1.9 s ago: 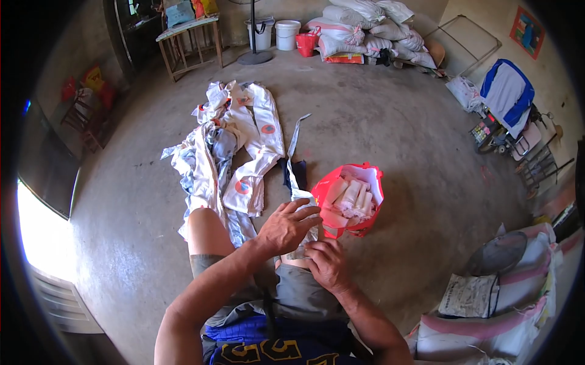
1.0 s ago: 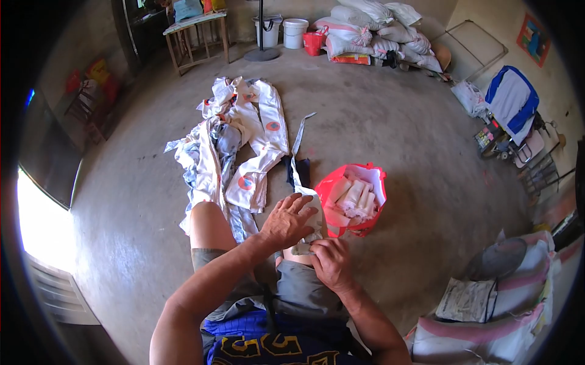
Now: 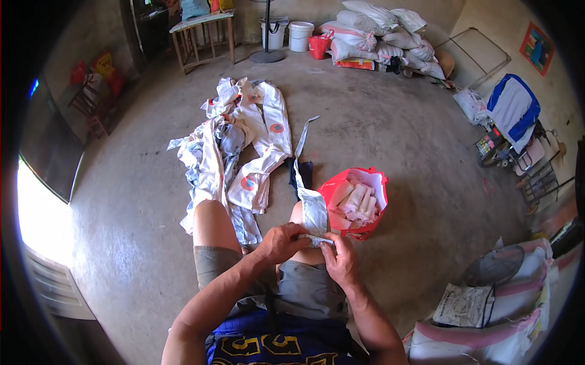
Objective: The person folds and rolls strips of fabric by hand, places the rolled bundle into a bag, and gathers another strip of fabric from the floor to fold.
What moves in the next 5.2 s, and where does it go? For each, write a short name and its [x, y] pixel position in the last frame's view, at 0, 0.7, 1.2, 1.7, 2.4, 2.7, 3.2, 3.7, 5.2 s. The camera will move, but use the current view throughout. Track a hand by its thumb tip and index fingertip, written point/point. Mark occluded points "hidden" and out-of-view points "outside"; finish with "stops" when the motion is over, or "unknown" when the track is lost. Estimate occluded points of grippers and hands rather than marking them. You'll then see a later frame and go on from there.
right hand: [321, 244]/[326, 236] [323, 241]/[330, 229] [323, 245]/[324, 234] [323, 234]/[332, 221] [324, 242]/[326, 230] [326, 242]/[326, 231] [324, 237]/[331, 223] [324, 230]/[335, 219] [324, 240]/[331, 227]

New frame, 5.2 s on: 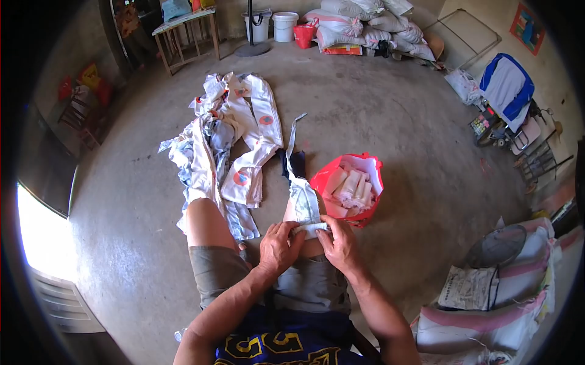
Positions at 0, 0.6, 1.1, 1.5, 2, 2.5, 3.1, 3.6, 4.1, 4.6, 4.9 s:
white floral fabric strip: [305, 205] [303, 205] [306, 204] [305, 207] [301, 205] [298, 207] [300, 205] [302, 204] [299, 203] [283, 206] [284, 203]
left hand: [302, 234]/[296, 225] [304, 242]/[304, 231] [302, 240]/[304, 230] [304, 240]/[298, 231] [300, 242]/[303, 231] [306, 244]/[305, 230] [307, 240]/[302, 228] [304, 239]/[307, 228] [305, 243]/[306, 229] [294, 238]/[291, 225] [289, 240]/[288, 225]
right hand: [318, 231]/[324, 217] [322, 237]/[320, 225] [324, 235]/[323, 226] [322, 236]/[327, 229] [320, 227]/[327, 217] [321, 239]/[315, 227] [322, 235]/[320, 224] [318, 225]/[325, 211] [317, 219]/[327, 209] [306, 228]/[305, 213] [310, 226]/[302, 217]

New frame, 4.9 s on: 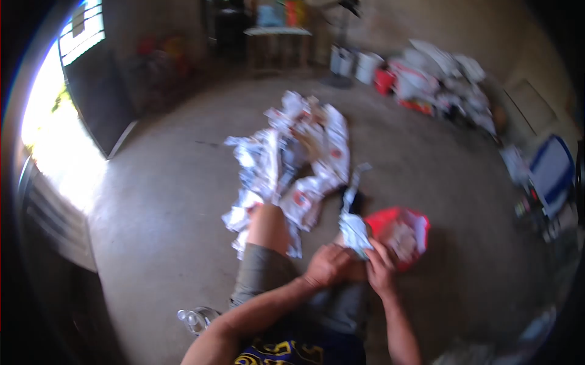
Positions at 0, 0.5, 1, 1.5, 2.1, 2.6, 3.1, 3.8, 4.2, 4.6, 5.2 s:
white floral fabric strip: [355, 235] [368, 222] [362, 243] [362, 247] [365, 253] [358, 256] [296, 235] [271, 230] [250, 206] [235, 192] [238, 192]
left hand: [346, 267]/[351, 254] [364, 236]/[369, 228] [344, 267]/[352, 258] [341, 277]/[350, 267] [343, 280]/[352, 272] [328, 264]/[331, 258] [270, 236]/[275, 230] [220, 210]/[226, 205] [141, 165]/[152, 154] [113, 143]/[122, 136] [102, 128]/[113, 119]
right hand: [369, 260]/[367, 250] [386, 235]/[386, 225] [365, 270]/[366, 261] [363, 275]/[369, 265] [375, 250]/[378, 245] [377, 249]/[380, 236] [311, 253]/[308, 243] [315, 267]/[317, 256] [345, 255]/[352, 253] [358, 252]/[367, 249] [349, 253]/[351, 248]

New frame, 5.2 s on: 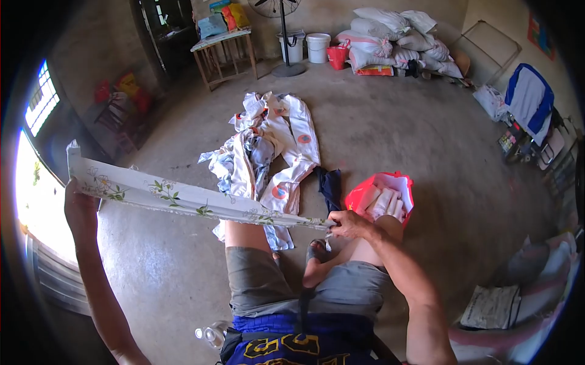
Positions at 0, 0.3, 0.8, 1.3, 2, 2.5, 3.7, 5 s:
white floral fabric strip: [197, 201] [214, 186] [300, 132] [352, 204] [338, 205] [336, 220] [338, 216] [337, 215]
left hand: [76, 183]/[83, 172] [88, 170]/[95, 158] [237, 171]/[238, 158] [343, 212]/[343, 204] [332, 239]/[336, 226] [332, 254]/[332, 242] [332, 248]/[333, 235] [329, 244]/[331, 236]
right hand: [328, 231]/[329, 225] [342, 205]/[345, 202] [403, 154]/[402, 134] [385, 243]/[389, 228] [355, 259]/[355, 248] [346, 252]/[344, 238] [344, 247]/[347, 229] [346, 236]/[350, 223]

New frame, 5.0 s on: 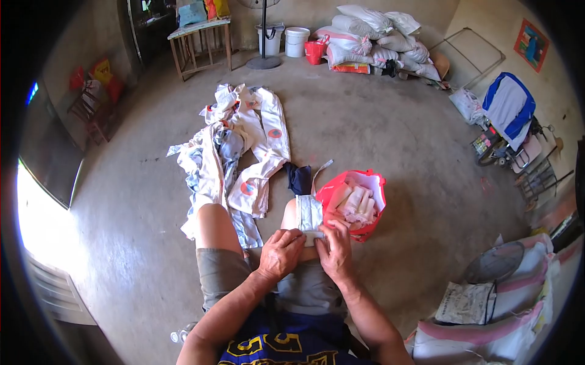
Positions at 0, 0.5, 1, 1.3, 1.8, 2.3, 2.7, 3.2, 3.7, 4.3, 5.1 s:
left hand: [301, 247]/[304, 238] [302, 248]/[303, 237] [302, 238]/[299, 229] [303, 239]/[304, 231] [303, 246]/[303, 232] [300, 244]/[297, 234] [300, 236]/[299, 229] [303, 244]/[301, 232] [301, 239]/[297, 232] [304, 247]/[300, 233] [301, 238]/[294, 232]

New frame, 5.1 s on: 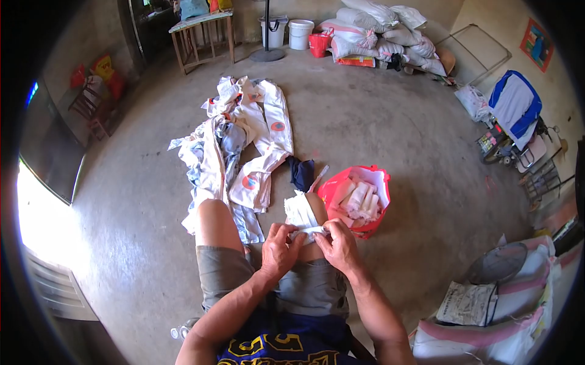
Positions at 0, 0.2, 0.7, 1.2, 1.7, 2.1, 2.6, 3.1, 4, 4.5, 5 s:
white floral fabric strip: [301, 215] [301, 214] [300, 217] [300, 222] [299, 217] [298, 219] [300, 224] [300, 220] [282, 170] [282, 215] [287, 219]
left hand: [302, 237]/[295, 231] [303, 237]/[298, 229] [305, 247]/[299, 232] [307, 258]/[304, 245] [299, 239]/[294, 230] [306, 249]/[301, 236] [304, 252]/[302, 242] [305, 251]/[297, 237] [272, 185]/[269, 177] [273, 241]/[272, 229] [282, 251]/[283, 239]
right hand: [315, 236]/[324, 228] [312, 232]/[325, 224] [319, 239]/[313, 228] [322, 248]/[319, 238] [314, 231]/[325, 214] [319, 243]/[315, 230] [321, 246]/[319, 235] [312, 234]/[322, 219] [313, 213]/[314, 205] [297, 244]/[302, 224] [297, 249]/[293, 234]

